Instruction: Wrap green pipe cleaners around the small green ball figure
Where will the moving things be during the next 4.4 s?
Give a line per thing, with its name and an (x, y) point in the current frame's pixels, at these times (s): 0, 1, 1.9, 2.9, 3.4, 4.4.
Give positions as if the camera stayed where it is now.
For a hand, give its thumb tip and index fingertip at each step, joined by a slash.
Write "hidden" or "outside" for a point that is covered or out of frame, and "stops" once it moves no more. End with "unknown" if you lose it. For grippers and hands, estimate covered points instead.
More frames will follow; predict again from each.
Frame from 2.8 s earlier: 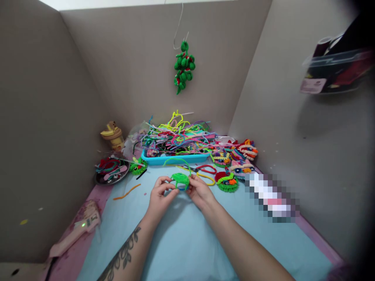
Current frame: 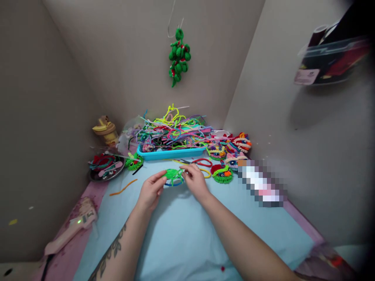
green pipe cleaner ball figure: (173, 176) (160, 172) (174, 178) (165, 174) (164, 175) (167, 172)
left hand: (167, 178)/(167, 172) (162, 174)/(159, 169) (170, 180)/(169, 171) (165, 176)/(158, 169) (166, 177)/(160, 169) (165, 176)/(164, 171)
right hand: (184, 173)/(180, 168) (186, 174)/(182, 173) (181, 173)/(182, 170) (167, 191)/(164, 192) (172, 184)/(170, 183) (172, 181)/(169, 181)

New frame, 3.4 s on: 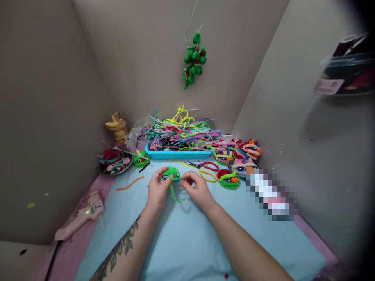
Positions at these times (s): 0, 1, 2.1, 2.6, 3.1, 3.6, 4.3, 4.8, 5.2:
left hand: (174, 176)/(168, 168) (173, 175)/(172, 170) (176, 177)/(174, 173) (177, 178)/(175, 173) stops
right hand: (180, 184)/(178, 182) (179, 181)/(176, 181) (186, 175)/(185, 175) (184, 175)/(183, 172) (185, 174)/(185, 172) (185, 174)/(185, 170) (185, 174)/(184, 172) (184, 173)/(183, 177) (182, 175)/(182, 176)

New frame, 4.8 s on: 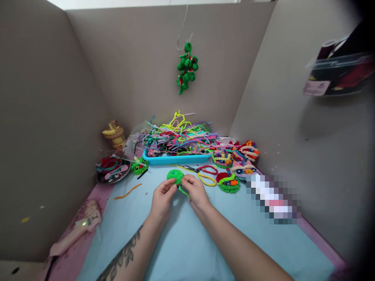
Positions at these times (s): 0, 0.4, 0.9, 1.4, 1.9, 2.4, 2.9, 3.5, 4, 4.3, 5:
left hand: (177, 186)/(175, 180) (176, 185)/(174, 181) (172, 183)/(170, 178) (171, 182)/(167, 174) (175, 188)/(176, 179) (175, 185)/(172, 174) (178, 187)/(177, 178) (177, 184)/(169, 173) (174, 182)/(170, 175) (176, 184)/(173, 177) (173, 183)/(170, 177)
right hand: (182, 179)/(181, 183) (180, 180)/(180, 182) (179, 184)/(179, 186) (194, 172)/(188, 173) (175, 188)/(174, 189) (177, 186)/(176, 180) (182, 177)/(183, 183) (183, 178)/(183, 181) (185, 178)/(187, 179) (187, 178)/(190, 177) (184, 183)/(181, 184)

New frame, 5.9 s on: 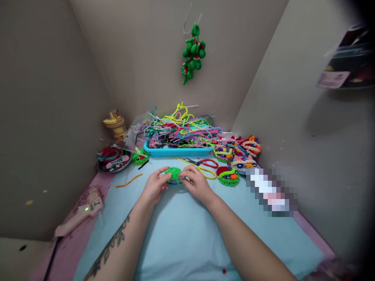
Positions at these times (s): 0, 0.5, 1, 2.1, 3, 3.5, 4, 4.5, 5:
green pipe cleaner ball figure: (174, 175) (176, 176) (178, 177) (177, 172) (175, 174) (175, 175) (162, 167) (170, 172) (179, 172)
left hand: (173, 174)/(170, 169) (174, 175)/(171, 169) (175, 177)/(174, 169) (177, 177)/(175, 172) (177, 178)/(173, 173) (176, 176)/(172, 172) (162, 169)/(158, 166) (171, 172)/(167, 170) (175, 175)/(174, 168)
right hand: (183, 179)/(178, 177) (185, 177)/(181, 179) (187, 174)/(186, 174) (184, 172)/(185, 176) (182, 174)/(183, 179) (181, 174)/(182, 179) (186, 176)/(186, 176) (188, 172)/(187, 174) (187, 170)/(187, 171)

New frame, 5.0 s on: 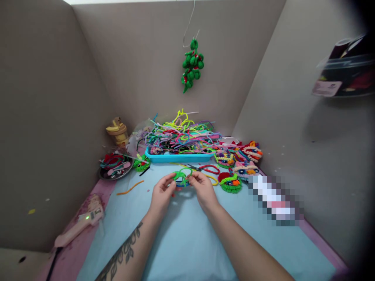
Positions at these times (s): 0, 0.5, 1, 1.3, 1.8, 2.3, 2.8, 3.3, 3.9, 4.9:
green pipe cleaner ball figure: (180, 179) (180, 178) (172, 175) (171, 176) (170, 176) (175, 177) (176, 177) (182, 178) (180, 188) (179, 187)
left hand: (177, 181)/(175, 174) (180, 185)/(175, 174) (177, 185)/(176, 176) (178, 186)/(176, 176) (174, 188)/(172, 176) (180, 187)/(178, 177) (183, 190)/(179, 178) (174, 182)/(173, 174) (183, 194)/(183, 177) (178, 189)/(179, 185)
right hand: (189, 177)/(189, 178) (185, 179)/(183, 179) (181, 185)/(178, 182) (181, 185)/(177, 184) (178, 200)/(175, 198) (185, 181)/(183, 181) (184, 180)/(185, 182) (188, 179)/(189, 182) (186, 186)/(185, 188) (187, 187)/(183, 186)

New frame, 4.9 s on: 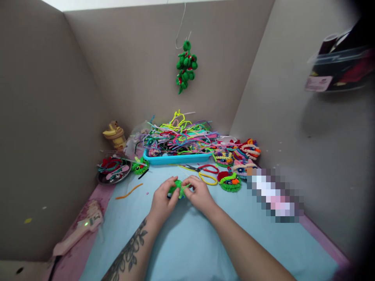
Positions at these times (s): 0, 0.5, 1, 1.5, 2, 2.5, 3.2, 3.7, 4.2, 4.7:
green pipe cleaner ball figure: (178, 188) (176, 186) (179, 187) (173, 185) (179, 182) (178, 183) (173, 181) (173, 179) (176, 181) (177, 184)
left hand: (177, 191)/(177, 186) (176, 190)/(177, 188) (179, 192)/(181, 188) (173, 186)/(173, 179) (173, 181)/(169, 175) (170, 179)/(166, 175) (175, 181)/(166, 171) (175, 183)/(167, 172) (176, 182)/(168, 172) (177, 183)/(171, 173)
right hand: (186, 188)/(181, 188) (179, 186)/(178, 187) (181, 186)/(182, 190) (177, 191)/(177, 185) (188, 180)/(187, 181) (187, 187)/(182, 189) (184, 181)/(184, 183) (179, 183)/(181, 185) (184, 179)/(185, 178) (185, 182)/(186, 180)

